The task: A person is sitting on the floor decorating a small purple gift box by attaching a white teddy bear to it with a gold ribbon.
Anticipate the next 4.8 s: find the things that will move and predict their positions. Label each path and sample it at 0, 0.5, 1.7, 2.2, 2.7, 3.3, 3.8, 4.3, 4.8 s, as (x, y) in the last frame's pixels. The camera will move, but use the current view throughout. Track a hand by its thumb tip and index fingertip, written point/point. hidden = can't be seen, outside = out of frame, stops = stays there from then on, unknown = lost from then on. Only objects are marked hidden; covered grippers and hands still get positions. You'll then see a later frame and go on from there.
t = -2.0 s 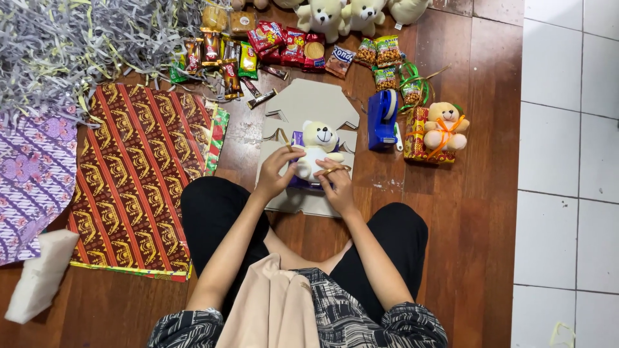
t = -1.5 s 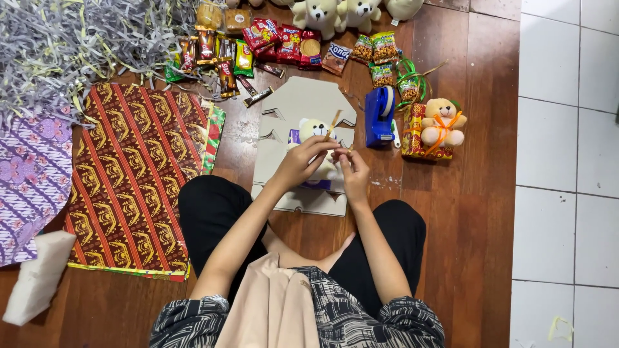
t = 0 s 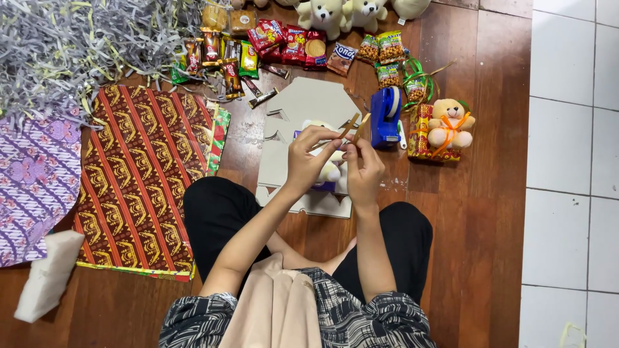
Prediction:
gold ribbon: (350, 133) (351, 136) (330, 143) (330, 135) (342, 139) (336, 150) (326, 143) (328, 146) (322, 145)
left hand: (343, 141)/(341, 136) (347, 151)/(344, 140) (331, 146)/(331, 142) (330, 139)/(332, 136) (334, 146)/(330, 144) (348, 158)/(341, 148) (328, 142)/(327, 139) (336, 149)/(330, 145) (335, 150)/(330, 145)
right hand: (351, 145)/(346, 138) (353, 146)/(345, 146) (333, 154)/(326, 147) (349, 149)/(350, 136) (361, 141)/(363, 134) (339, 156)/(349, 147) (329, 156)/(357, 127) (333, 150)/(331, 139) (332, 154)/(329, 151)

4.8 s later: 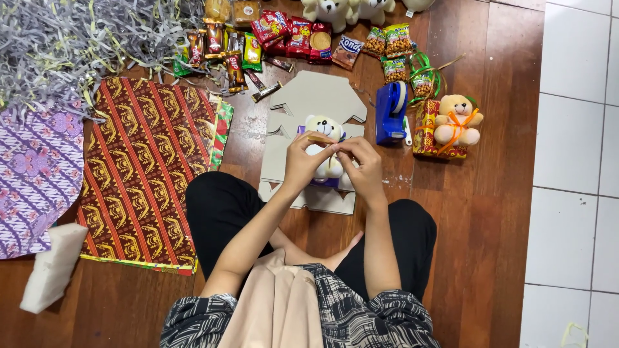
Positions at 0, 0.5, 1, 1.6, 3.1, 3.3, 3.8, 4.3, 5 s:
gold ribbon: (327, 141) (334, 146) (333, 146) (320, 153) (320, 163) (320, 163) (317, 161) (317, 162) (304, 156)
left hand: (339, 147)/(335, 142) (338, 145)/(334, 142) (321, 139)/(318, 139) (291, 135)/(288, 135) (303, 182)/(302, 160) (294, 167)/(291, 153) (290, 159)/(290, 158) (286, 160)/(289, 159) (255, 133)/(266, 148)
right hand: (337, 150)/(333, 147) (329, 152)/(332, 148) (361, 146)/(353, 139) (392, 141)/(379, 144) (330, 170)/(334, 163) (337, 162)/(340, 161) (337, 163)/(340, 162) (340, 169)/(339, 165) (345, 167)/(324, 162)

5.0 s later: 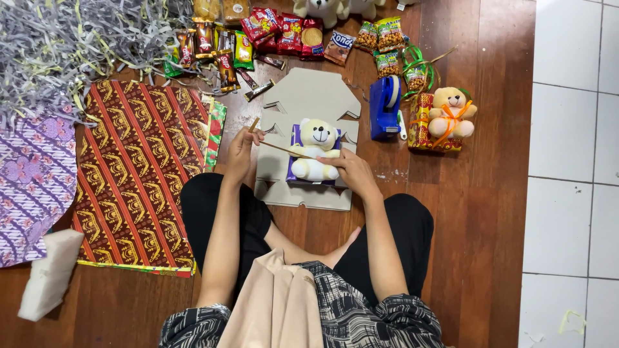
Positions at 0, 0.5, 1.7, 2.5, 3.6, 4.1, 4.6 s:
gold ribbon: (298, 154) (313, 170) (314, 164) (315, 160) (313, 161) (317, 161) (310, 167)
left hand: (248, 132)/(259, 147) (331, 228)/(342, 229) (315, 170)/(309, 170) (324, 162)/(320, 160) (313, 159)/(312, 157) stops
right hand: (340, 164)/(319, 159) (338, 164)/(319, 159) (337, 164)/(318, 158) (336, 165)/(320, 160) (335, 164)/(322, 157) (335, 159)/(342, 167) (305, 194)/(307, 198)

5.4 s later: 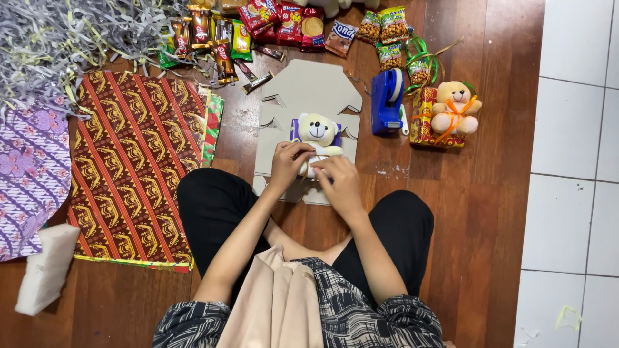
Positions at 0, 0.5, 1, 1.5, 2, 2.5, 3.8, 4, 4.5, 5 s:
left hand: (313, 154)/(312, 152) (314, 154)/(313, 152) (315, 154)/(313, 151) (314, 155)/(314, 152) (314, 154)/(313, 152) (308, 147)/(307, 146) (315, 154)/(314, 146) (315, 154)/(315, 148) (313, 153)/(306, 148) (312, 152)/(299, 142)
right hand: (312, 170)/(311, 168) (317, 169)/(324, 165) (324, 165)/(332, 168) (326, 170)/(337, 179) (323, 165)/(324, 167) (325, 149)/(324, 157) (319, 155)/(322, 146) (318, 155)/(320, 148) (316, 157)/(322, 152) (315, 159)/(332, 146)

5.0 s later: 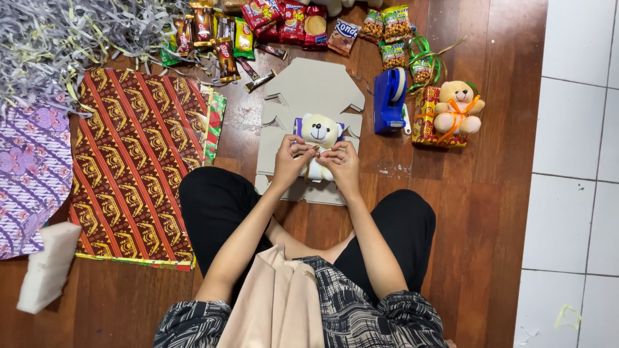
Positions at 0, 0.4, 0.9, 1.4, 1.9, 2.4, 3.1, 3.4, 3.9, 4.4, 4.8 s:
left hand: (313, 151)/(301, 141) (315, 155)/(311, 147) (318, 156)/(318, 153) (318, 149)/(313, 144) (320, 162)/(320, 152) (317, 156)/(320, 153) (315, 154)/(312, 160) (311, 167)/(310, 163) (315, 165)/(310, 161) (314, 158)/(312, 159) (315, 153)/(323, 147)
right hand: (317, 159)/(334, 146) (314, 160)/(317, 147) stops

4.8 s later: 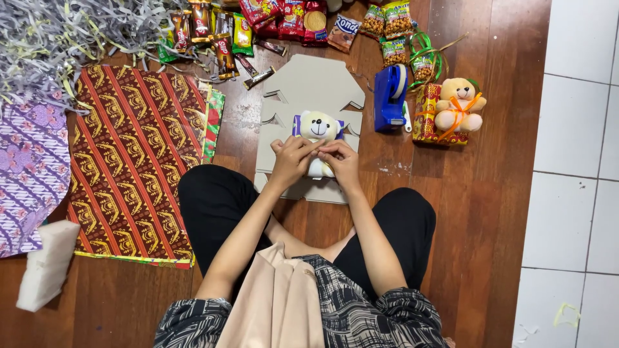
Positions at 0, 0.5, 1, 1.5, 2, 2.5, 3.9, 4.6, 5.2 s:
gold ribbon: (318, 151) (317, 158) (318, 154) (320, 153) (320, 152) (319, 152) (326, 151) (325, 148) (332, 150)
left hand: (316, 151)/(323, 144) (313, 149)/(320, 140) (309, 148)/(315, 144) (301, 147)/(305, 145) (301, 148)/(304, 148) (299, 149)/(303, 147) (307, 152)/(308, 150) (306, 138)/(309, 132) (323, 155)/(326, 155)
right hand: (316, 153)/(320, 147) (318, 153)/(322, 148) (328, 155)/(328, 149) (333, 156)/(332, 153) (335, 154)/(334, 152) (338, 156)/(335, 152) (337, 149)/(339, 148) (337, 147)/(337, 143) (336, 148)/(335, 144)

